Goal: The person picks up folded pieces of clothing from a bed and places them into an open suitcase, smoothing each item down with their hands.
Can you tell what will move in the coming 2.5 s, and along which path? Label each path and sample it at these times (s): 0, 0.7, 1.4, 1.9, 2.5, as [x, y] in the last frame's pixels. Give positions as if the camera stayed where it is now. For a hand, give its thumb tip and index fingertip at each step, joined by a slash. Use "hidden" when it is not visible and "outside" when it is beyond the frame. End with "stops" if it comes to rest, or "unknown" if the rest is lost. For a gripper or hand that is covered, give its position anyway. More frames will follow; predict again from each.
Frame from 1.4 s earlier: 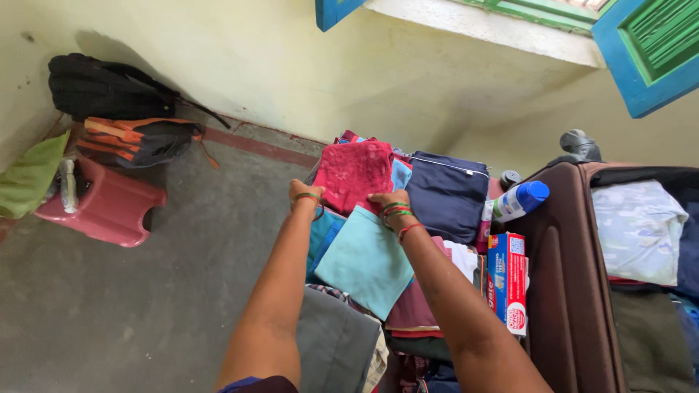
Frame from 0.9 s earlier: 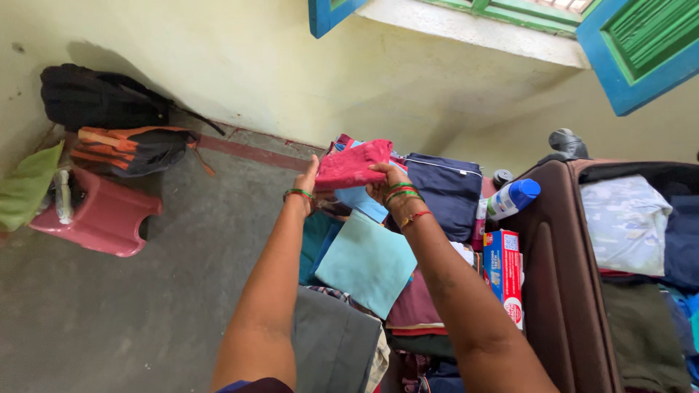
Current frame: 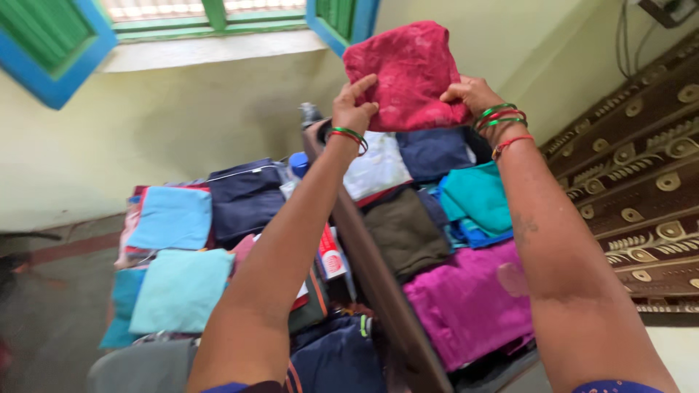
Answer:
folded red patterned cloth: [405, 76] [434, 136] stops
left hand: [376, 110]/[375, 77] [436, 167]/[422, 124] [422, 186]/[418, 150] [125, 243]/[119, 242] [164, 241]/[143, 235]
right hand: [444, 93]/[441, 88] [445, 152]/[436, 124] [435, 151]/[429, 123] [316, 144]/[311, 140] [214, 231]/[223, 229]

